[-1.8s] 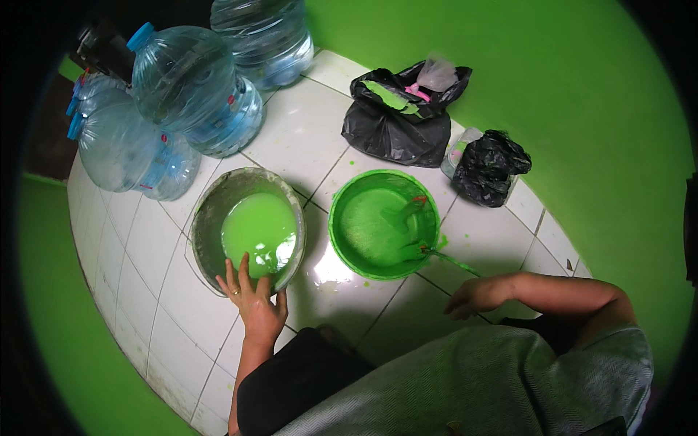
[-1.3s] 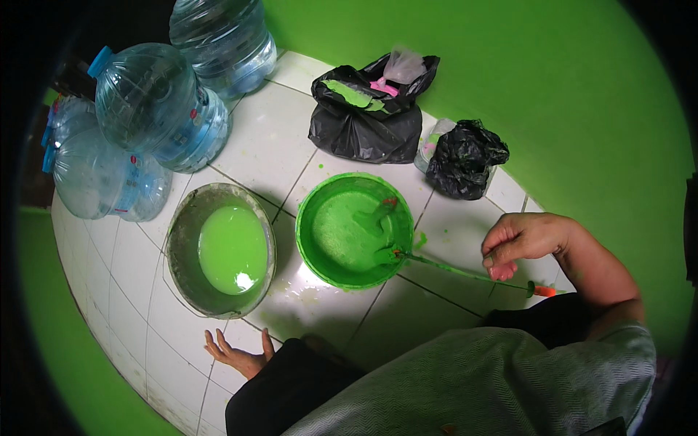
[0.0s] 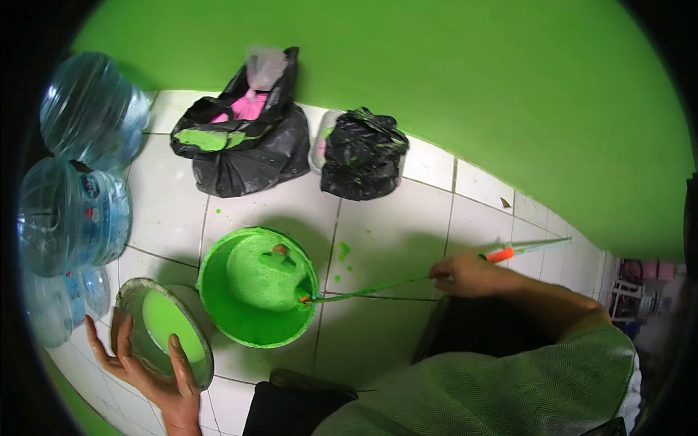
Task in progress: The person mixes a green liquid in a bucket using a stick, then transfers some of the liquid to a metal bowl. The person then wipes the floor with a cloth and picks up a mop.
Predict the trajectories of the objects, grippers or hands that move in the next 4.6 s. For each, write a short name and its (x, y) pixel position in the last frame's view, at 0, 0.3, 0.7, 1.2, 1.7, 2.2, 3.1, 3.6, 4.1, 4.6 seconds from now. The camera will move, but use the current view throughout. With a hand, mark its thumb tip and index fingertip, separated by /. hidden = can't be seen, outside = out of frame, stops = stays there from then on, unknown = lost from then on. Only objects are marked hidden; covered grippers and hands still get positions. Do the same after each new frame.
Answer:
left hand: (154, 338)/(118, 314) (177, 372)/(136, 355) (118, 401)/(89, 392) outside outside outside/(137, 413) (609, 352)/(606, 329) (620, 286)/(615, 271) (684, 282)/(685, 279) unknown
right hand: (439, 286)/(435, 278) (436, 328)/(430, 317) (424, 367)/(423, 357) (465, 369)/(464, 361) (551, 360)/(545, 350) (620, 379)/(608, 375) (605, 416)/(595, 418) (620, 409)/(612, 410) (627, 391)/(620, 392) (622, 391)/(615, 392)

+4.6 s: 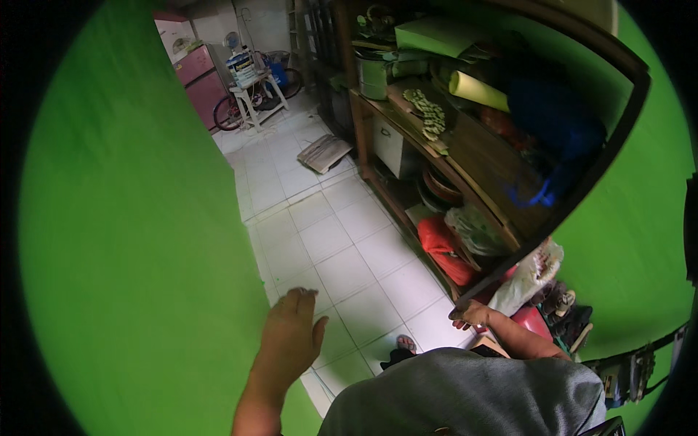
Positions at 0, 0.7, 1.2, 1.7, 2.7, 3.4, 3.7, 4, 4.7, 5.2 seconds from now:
gray-green cloth: hidden (340, 81) (340, 81) (340, 81) (338, 80) (294, 72) (291, 97) (294, 103) (307, 128) (335, 184)
left hand: (320, 322)/(312, 295) (243, 249)/(236, 240) (266, 199)/(261, 194) (260, 179)/(256, 177) (262, 143)/(258, 142) (281, 105)/(284, 107) (281, 96)/(285, 100) (286, 88)/(290, 92) (305, 129)/(308, 136) (323, 183)/(352, 176)
right hand: (447, 318)/(448, 320) (347, 221)/(351, 226) (348, 175)/(352, 182) (324, 123)/(325, 126) (337, 84)/(342, 79) (306, 58)/(306, 60) (305, 82)/(305, 85) (320, 102)/(319, 105) (324, 191)/(328, 205) (341, 171)/(356, 181)

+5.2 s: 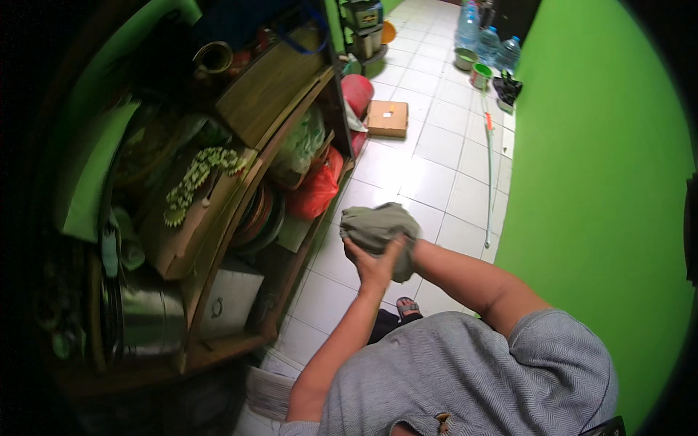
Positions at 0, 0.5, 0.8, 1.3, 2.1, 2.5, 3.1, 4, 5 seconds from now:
gray-green cloth: (381, 233) (376, 222) (392, 213) (453, 152) (475, 103) (493, 84) (493, 51) (478, 47) (460, 73)
left hand: (398, 240)/(351, 228) (359, 208)/(375, 203) (377, 185)/(400, 185) (429, 141)/(445, 141) (471, 100)/(479, 108) (484, 78)/(483, 87) (482, 45)/(481, 52) (470, 44)/(465, 46) (459, 69)/(457, 70)
right hand: (358, 240)/(356, 215) (364, 224)/(372, 212) (429, 179)/(436, 173) (446, 160)/(442, 157) (484, 88)/(482, 102) (497, 76)/(496, 86) (498, 45)/(498, 56) (488, 48)/(485, 54) (454, 75)/(457, 74)

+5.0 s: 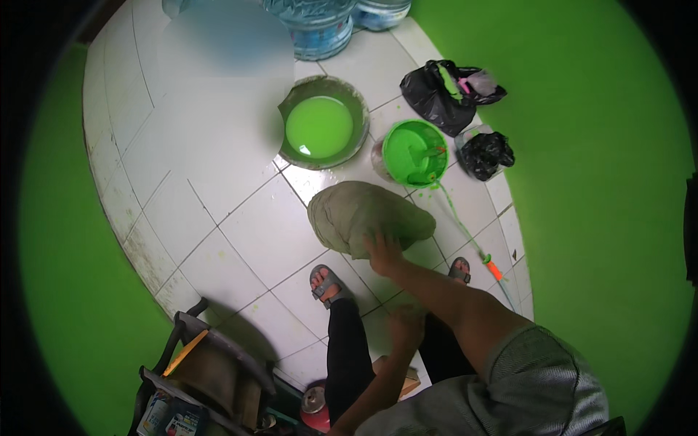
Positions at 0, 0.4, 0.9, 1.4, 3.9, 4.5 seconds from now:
gray-green cloth: (366, 219) (367, 214) (353, 197) (384, 211) (416, 222) (411, 232)
left hand: (417, 313)/(408, 305) (426, 309)/(418, 303) (427, 306)/(419, 298) (424, 301)/(417, 295) (442, 333)/(431, 322) (440, 327)/(430, 316)
right hand: (372, 254)/(365, 231) (359, 247)/(347, 225) (349, 199)/(335, 182) (384, 235)/(385, 210) (418, 180)/(433, 169) (410, 208)/(418, 193)

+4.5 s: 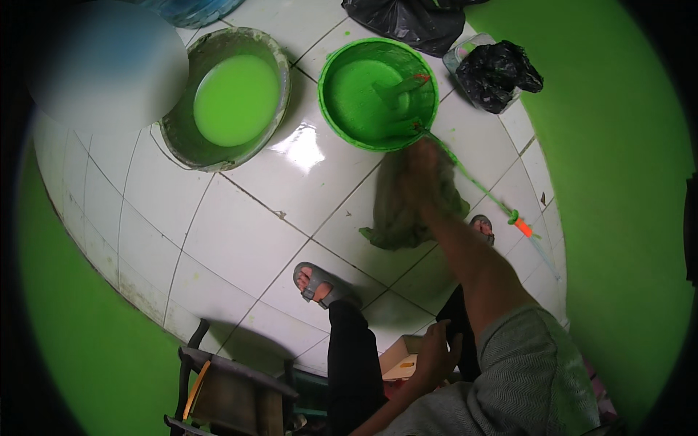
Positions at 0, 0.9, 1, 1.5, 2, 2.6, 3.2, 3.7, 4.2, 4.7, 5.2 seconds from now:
gray bucket: (226, 99) (226, 99) (226, 99) (226, 99) (226, 99) (176, 134) (258, 253) (519, 262) (538, 155) (533, 147) (536, 149)
gray-green cloth: (412, 198) (356, 178) (351, 184) (341, 190) (346, 186) stops
left hand: (460, 338)/(446, 321) (455, 345)/(445, 327) (453, 347)/(445, 328) (438, 334)/(428, 317) (435, 327)/(437, 314) (446, 341)/(440, 326) (456, 353)/(442, 331) (466, 353)/(452, 332) (453, 344)/(438, 327) (461, 341)/(446, 324) (470, 344)/(459, 326)
right hand: (404, 168)/(411, 146) (292, 164)/(286, 136) (293, 200)/(280, 178) (289, 163)/(287, 142) (232, 142)/(237, 134) (200, 169)/(202, 165) (314, 265)/(307, 239) (549, 301)/(538, 289) (537, 203)/(535, 201) (532, 191)/(521, 192) (357, 238)/(342, 207)

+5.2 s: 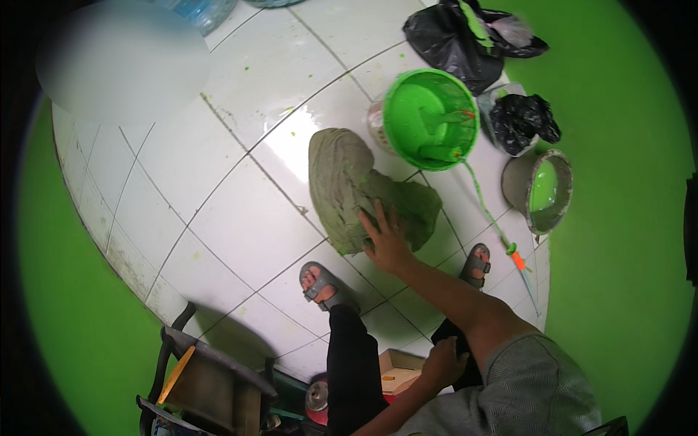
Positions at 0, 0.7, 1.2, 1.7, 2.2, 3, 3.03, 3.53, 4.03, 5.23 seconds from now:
green paint bucket: (426, 120) (426, 120) (426, 120) (426, 120) (426, 120) (404, 123) (405, 125) (432, 178) (443, 231) (481, 231)
long paint roller with orange grip: (517, 259) (517, 259) (517, 259) (517, 259) (503, 238) (511, 267) (511, 268) (515, 304) (503, 332) (497, 290)
gray-green cloth: (368, 196) (306, 90) (354, 207) (355, 217) (355, 217) (355, 217) (355, 217) (355, 217) (355, 217) (354, 207)
left hand: (465, 355)/(455, 339) (447, 351)/(437, 332) (442, 346)/(428, 328) (455, 343)/(441, 326) (457, 343)/(444, 330) stops
right hand: (370, 249)/(362, 217) (308, 115)/(311, 89) (373, 267)/(367, 244) (498, 171)/(497, 167) (487, 239)/(503, 214) (495, 257)/(499, 254) (494, 259)/(498, 256) (505, 297)/(510, 294) (497, 331)/(501, 330) (357, 254)/(342, 232)

